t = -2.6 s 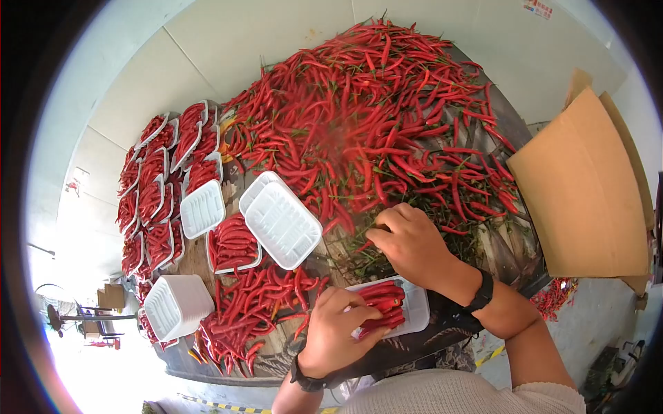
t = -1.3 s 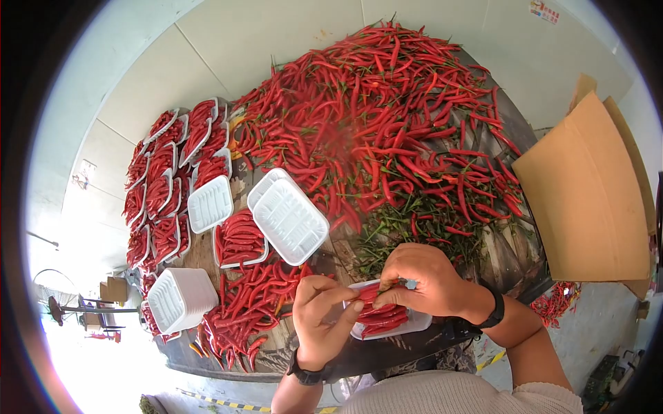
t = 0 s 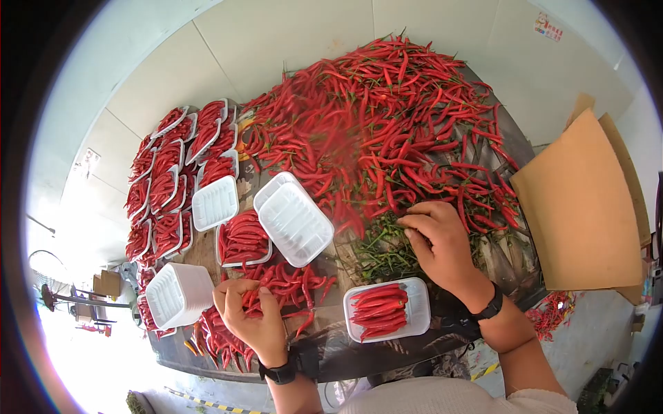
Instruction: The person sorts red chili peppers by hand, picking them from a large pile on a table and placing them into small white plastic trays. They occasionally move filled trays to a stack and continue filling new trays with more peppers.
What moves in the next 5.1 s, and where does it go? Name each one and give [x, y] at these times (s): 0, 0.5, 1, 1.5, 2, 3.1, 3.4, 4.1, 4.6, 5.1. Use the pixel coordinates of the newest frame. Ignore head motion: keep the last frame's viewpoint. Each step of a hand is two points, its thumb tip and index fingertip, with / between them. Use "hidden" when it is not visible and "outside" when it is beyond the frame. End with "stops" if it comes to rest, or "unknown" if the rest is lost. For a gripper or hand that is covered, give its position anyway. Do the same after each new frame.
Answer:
red chili pepper: hidden [392, 219] [368, 293] [400, 288] hidden hidden hidden hidden hidden hidden
red chili pepper: hidden hidden hidden hidden hidden [419, 247] [375, 287] [374, 290] [378, 296] [379, 296]
left hand: [264, 292]/[256, 288] [300, 292]/[294, 284] [365, 308]/[353, 289] [365, 311]/[347, 292] [363, 312]/[346, 294] [359, 297]/[351, 284] [372, 304]/[363, 288] [369, 309]/[362, 299] unknown
right hand: [410, 234]/[406, 220] [409, 231]/[411, 217] [381, 300]/[380, 288] [392, 296]/[392, 281] unknown

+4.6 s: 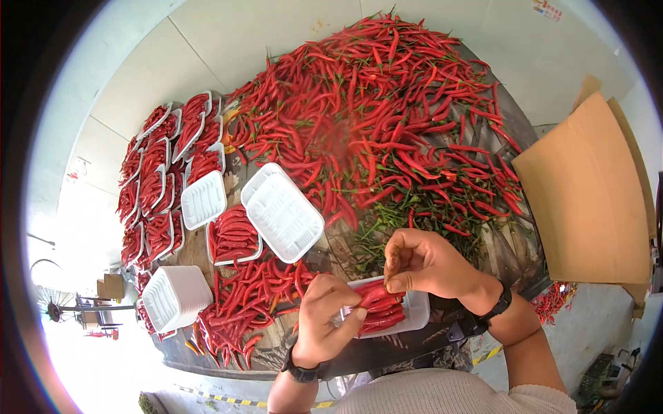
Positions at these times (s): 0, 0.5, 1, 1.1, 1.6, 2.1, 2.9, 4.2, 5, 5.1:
red chili pepper: hidden hidden hidden hidden hidden [431, 218] [379, 297] [369, 288] hidden hidden
right hand: [387, 288]/[388, 266] [427, 254]/[431, 232] [506, 262]/[505, 243] [575, 284]/[561, 285] [439, 218]/[440, 212] [433, 221]/[429, 214] [378, 315]/[369, 292] [391, 288]/[398, 274] [471, 177]/[473, 169] [470, 179]/[473, 169]

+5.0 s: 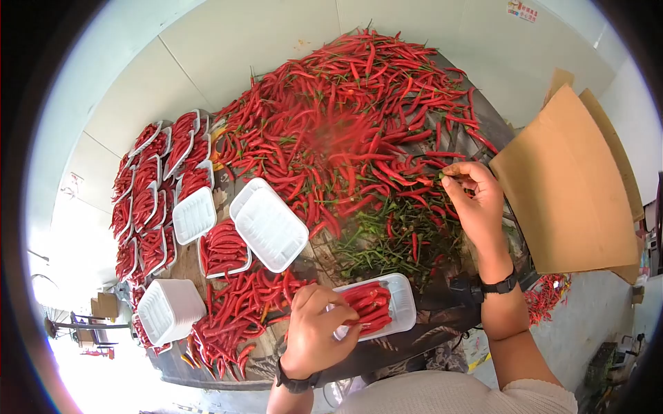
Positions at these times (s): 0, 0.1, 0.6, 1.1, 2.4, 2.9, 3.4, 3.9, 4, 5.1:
red chili pepper: hidden hidden [414, 197] [349, 293] [360, 314] [367, 312] hidden hidden hidden hidden
red chili pepper: hidden hidden hidden hidden hidden hidden [410, 197] [401, 191] [404, 196] [353, 300]
left hand: [353, 327]/[353, 317] [353, 327]/[352, 319] [356, 327]/[348, 312] [348, 315]/[333, 292] [349, 322]/[342, 311] [357, 321]/[352, 310] [357, 324]/[346, 304] [358, 322]/[345, 302] [357, 320]/[345, 301] [352, 320]/[346, 312]
right hand: [446, 180]/[447, 172] [444, 182]/[447, 173] [429, 198]/[426, 187] [365, 296]/[357, 281] [374, 313]/[373, 304] [450, 174]/[454, 167] [428, 193]/[432, 188] [421, 198]/[427, 188] [415, 208]/[421, 201] [360, 297]/[351, 271]

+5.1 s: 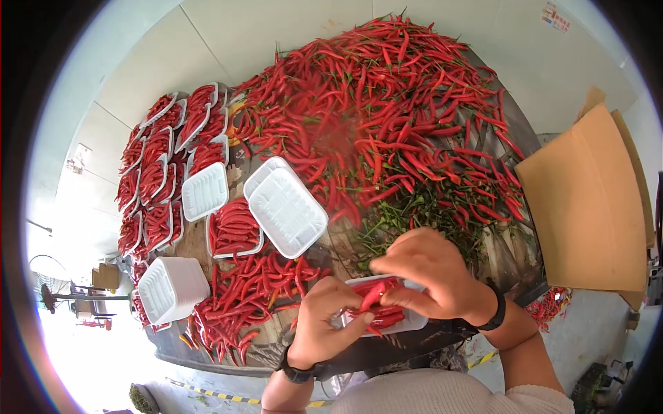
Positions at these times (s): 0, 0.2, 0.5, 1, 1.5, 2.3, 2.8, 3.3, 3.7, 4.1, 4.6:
white plastic tray of chilies: [383, 305] [383, 305] [383, 305] [383, 305] [382, 304] [382, 308] [180, 303] [116, 287] [131, 271] [136, 271] [129, 271]
left hand: [368, 316]/[362, 307] [364, 312]/[354, 302] [348, 301]/[340, 291] [379, 329]/[359, 277] [378, 342]/[384, 285] [380, 332]/[384, 287] [201, 346]/[132, 279] [129, 312]/[96, 271] [137, 296]/[116, 257] [142, 296]/[125, 255] [135, 297]/[118, 257]
right hand: [382, 295]/[377, 267] [382, 306]/[381, 287] [396, 305]/[396, 290] [391, 308]/[393, 295] [406, 258]/[408, 250] [416, 244]/[419, 232] [417, 239]/[420, 232] [436, 212]/[439, 204] [458, 181]/[461, 179] stops

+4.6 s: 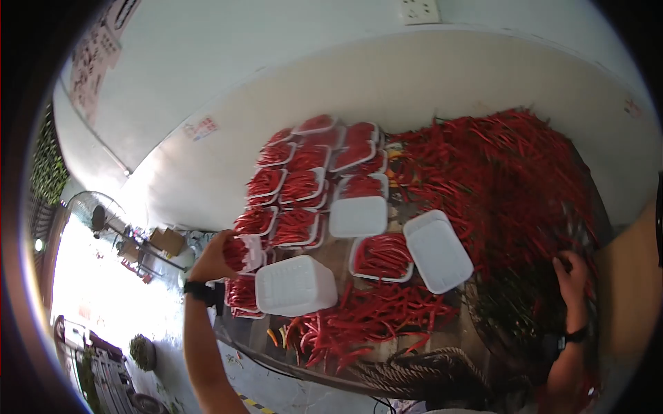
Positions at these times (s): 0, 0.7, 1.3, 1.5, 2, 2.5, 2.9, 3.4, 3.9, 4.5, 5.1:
white plastic tray of chilies: [243, 253] [429, 317] [500, 346] [495, 349] [489, 352] stops
red chili pepper: hidden hidden hidden hidden hidden [531, 256] [496, 317] [483, 330] [486, 334] [489, 318] [502, 342]
left hand: [239, 278]/[235, 235] [403, 345]/[444, 292] [488, 367]/[517, 329] [482, 370]/[512, 331] [478, 369]/[507, 331] [510, 338]/[515, 296] [506, 322]/[507, 309] [503, 329]/[505, 319] [505, 335]/[508, 324] [501, 320]/[497, 314] [505, 334]/[502, 325]
right hand: [556, 261]/[559, 257] [554, 266]/[557, 261] [544, 272]/[545, 267] [541, 271]/[543, 265] [499, 262]/[497, 252] [540, 266]/[546, 259] [514, 316]/[518, 308] [511, 320]/[515, 315] [516, 318]/[512, 321] [600, 337]/[582, 343] [516, 329]/[513, 317]

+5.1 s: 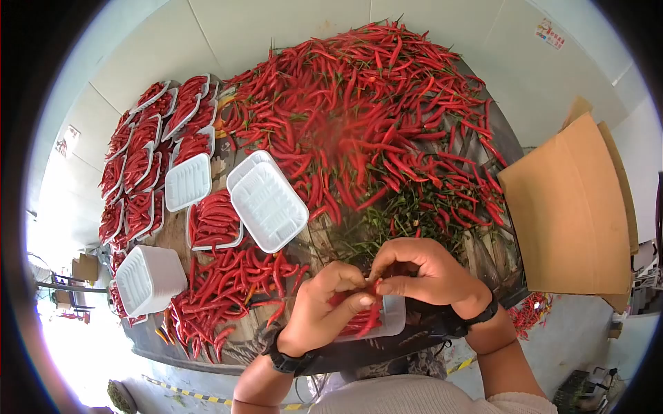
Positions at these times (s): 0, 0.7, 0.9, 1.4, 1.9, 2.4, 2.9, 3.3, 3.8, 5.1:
red chili pepper: [374, 302] [388, 309] stops
red chili pepper: hidden hidden hidden [387, 205] [359, 260] [356, 287] [359, 283] [357, 283] [372, 289] hidden
left hand: [367, 298]/[361, 285] [355, 280]/[350, 273] [365, 284]/[360, 275] [358, 280]/[359, 270] [349, 272]/[353, 263] [370, 289]/[361, 276] [370, 294]/[361, 278] [370, 293]/[360, 278] [375, 302]/[363, 284] [364, 287]/[353, 274]
right hand: [378, 292]/[371, 274] [383, 283]/[379, 269] [384, 227]/[377, 215] [393, 224]/[384, 213] [364, 286]/[361, 278] [366, 272]/[370, 270] [370, 267]/[372, 273] [448, 268]/[438, 277] [377, 295]/[370, 272] [419, 188]/[422, 179]

